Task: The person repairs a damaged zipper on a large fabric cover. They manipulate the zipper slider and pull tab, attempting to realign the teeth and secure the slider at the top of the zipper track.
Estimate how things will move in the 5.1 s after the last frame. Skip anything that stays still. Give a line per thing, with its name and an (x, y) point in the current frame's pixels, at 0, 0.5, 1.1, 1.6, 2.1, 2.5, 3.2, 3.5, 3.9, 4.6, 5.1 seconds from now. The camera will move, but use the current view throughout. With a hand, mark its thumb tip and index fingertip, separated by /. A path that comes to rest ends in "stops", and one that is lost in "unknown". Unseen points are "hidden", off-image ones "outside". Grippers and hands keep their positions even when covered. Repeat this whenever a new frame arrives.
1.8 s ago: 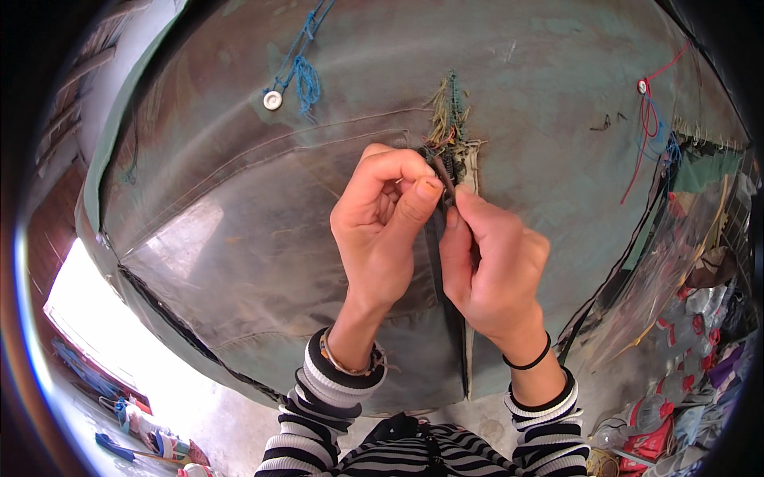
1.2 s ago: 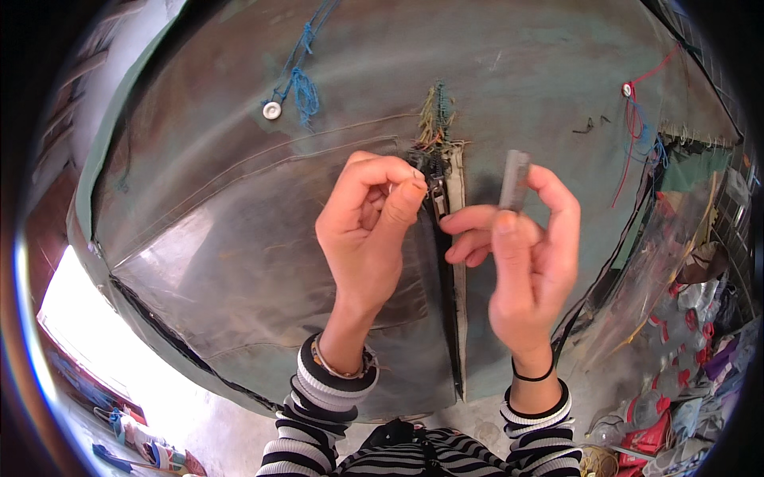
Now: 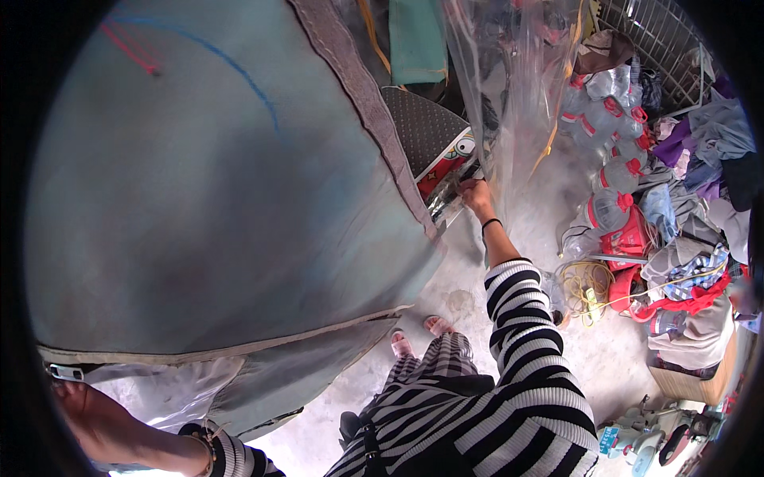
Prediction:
right hand: (458, 192)/(455, 187) (444, 195)/(449, 199) (455, 202)/(456, 219) (128, 361)/(106, 352) (78, 322)/(76, 314) (62, 316)/(52, 301) (76, 334)/(64, 298) (73, 331)/(72, 323) (66, 328)/(66, 323) (51, 330)/(56, 327) (52, 326)/(55, 321)

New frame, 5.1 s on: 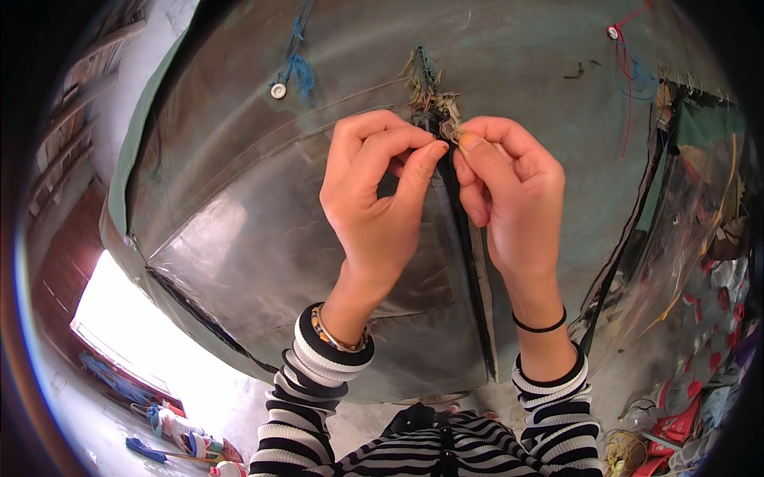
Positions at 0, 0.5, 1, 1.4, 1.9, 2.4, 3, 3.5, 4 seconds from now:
metal zipper slider with pull tab: (451, 131) (452, 129) (456, 129) (448, 131) (448, 132) (442, 131) (437, 132) (434, 134) (432, 141)
left hand: (438, 144)/(425, 137) (425, 135)/(424, 131) (441, 135)/(442, 128) (422, 105)/(426, 103) (422, 109)/(422, 105) (419, 107)/(416, 103) (412, 119)/(409, 116) stops
right hand: (468, 135)/(458, 136) (467, 131)/(456, 132) (468, 128)/(455, 128) (462, 131)/(448, 127) (460, 132)/(446, 128) (455, 134)/(441, 128) (449, 139)/(441, 132) (449, 144)/(442, 134) (445, 151)/(445, 144)

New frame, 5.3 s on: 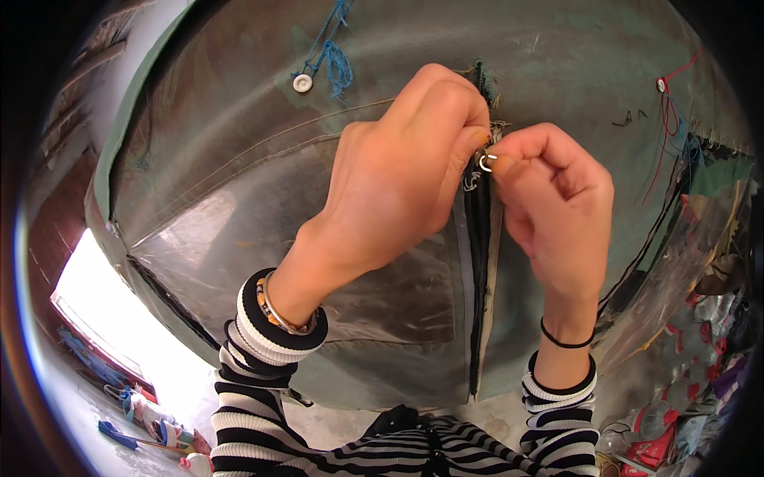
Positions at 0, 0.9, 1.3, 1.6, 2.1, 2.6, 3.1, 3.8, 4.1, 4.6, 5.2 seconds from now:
left hand: (473, 132)/(471, 126) (465, 146)/(479, 130) (469, 167)/(485, 139) (476, 168)/(494, 143) (470, 150)/(476, 146) (473, 143)/(475, 143) (467, 141)/(468, 139) (462, 138)/(469, 131) (462, 141)/(469, 134) (466, 147)/(488, 129) (471, 156)/(483, 133)
right hand: (497, 169)/(496, 169) (484, 165)/(488, 160) (499, 160)/(493, 159) (506, 160)/(496, 162) (504, 162)/(497, 166) (494, 174)/(499, 181) (500, 166)/(504, 178) (500, 159)/(496, 170) (492, 168)/(484, 180) (509, 157)/(499, 188) (511, 160)/(498, 188)

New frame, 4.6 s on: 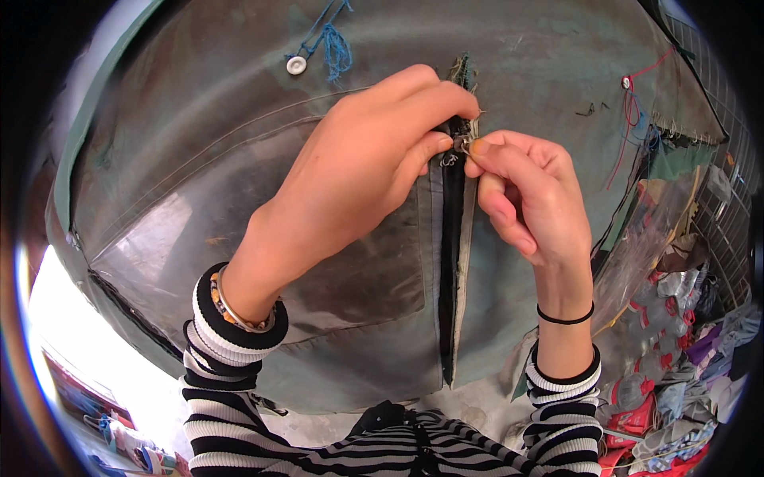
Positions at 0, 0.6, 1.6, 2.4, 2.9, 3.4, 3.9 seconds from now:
metal zipper slider with pull tab: (463, 145) (465, 145) (455, 145) (461, 164) (466, 155) (464, 154) (467, 164)
left hand: (442, 133)/(465, 115) (446, 142)/(459, 119) (416, 130)/(445, 111) (445, 140)/(456, 125) (435, 139)/(457, 122) (471, 110)/(483, 89) (444, 147)/(459, 127)
right hand: (481, 143)/(472, 173) (483, 146)/(470, 173) (464, 158)/(459, 177) (470, 181)/(460, 182) (473, 167)/(468, 188) (471, 158)/(477, 187) (474, 173)/(471, 197)

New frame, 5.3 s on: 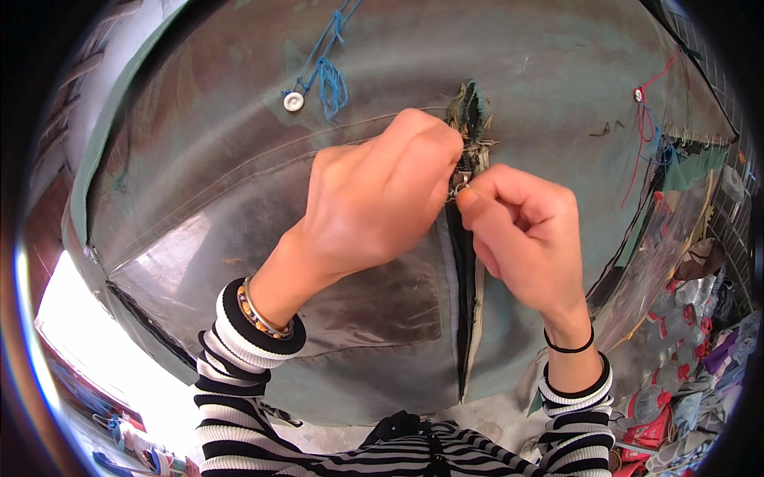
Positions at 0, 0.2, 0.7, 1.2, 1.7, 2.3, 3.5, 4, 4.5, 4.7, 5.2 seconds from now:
metal zipper slider with pull tab: (463, 182) (457, 183) (474, 190) (464, 180) (477, 184) (476, 171) (470, 189) (475, 179) (468, 185) (468, 176) (470, 179)
left hand: (432, 157)/(445, 147) (436, 165)/(452, 148) (445, 172)/(458, 159) (442, 156)/(454, 144) (446, 155)/(455, 146) (448, 149)/(447, 143) (453, 147)/(451, 142) (454, 153)/(452, 148) (452, 152)/(453, 149) (446, 153)/(450, 147) (443, 167)/(460, 159)
right hand: (464, 200)/(477, 229) (462, 201)/(474, 228) (477, 201)/(480, 223) (477, 195)/(480, 187) (475, 200)/(481, 170) (497, 180)/(502, 169) (480, 277)/(499, 259) (485, 199)/(488, 182) (492, 204)/(483, 182) (486, 197)/(485, 176) (480, 198)/(484, 178)

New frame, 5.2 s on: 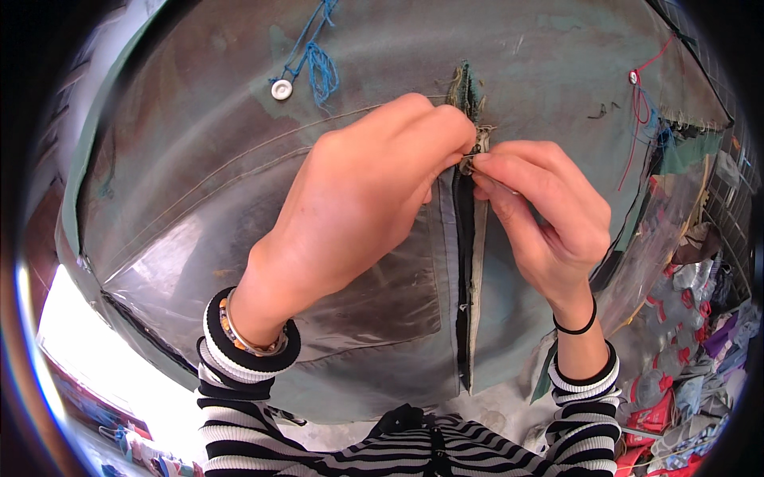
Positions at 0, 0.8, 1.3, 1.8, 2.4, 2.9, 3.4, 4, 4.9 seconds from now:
metal zipper slider with pull tab: (469, 165) (464, 169) hidden hidden hidden hidden hidden hidden (493, 168)
left hand: (439, 153)/(457, 143) (444, 146)/(446, 140) (453, 156)/(443, 143) (528, 137)/(500, 117) (538, 106)/(521, 85) (287, 401)/(281, 396) (253, 379)/(251, 374) (232, 391)/(226, 388) (449, 171)/(488, 142)
right hand: (479, 184)/(483, 163) (482, 188)/(485, 168) (489, 157)/(483, 141) (538, 132)/(539, 109) (524, 119)/(526, 102) (526, 129)/(536, 122) (572, 114)/(573, 107) (590, 144)/(586, 127) (501, 182)/(504, 163)

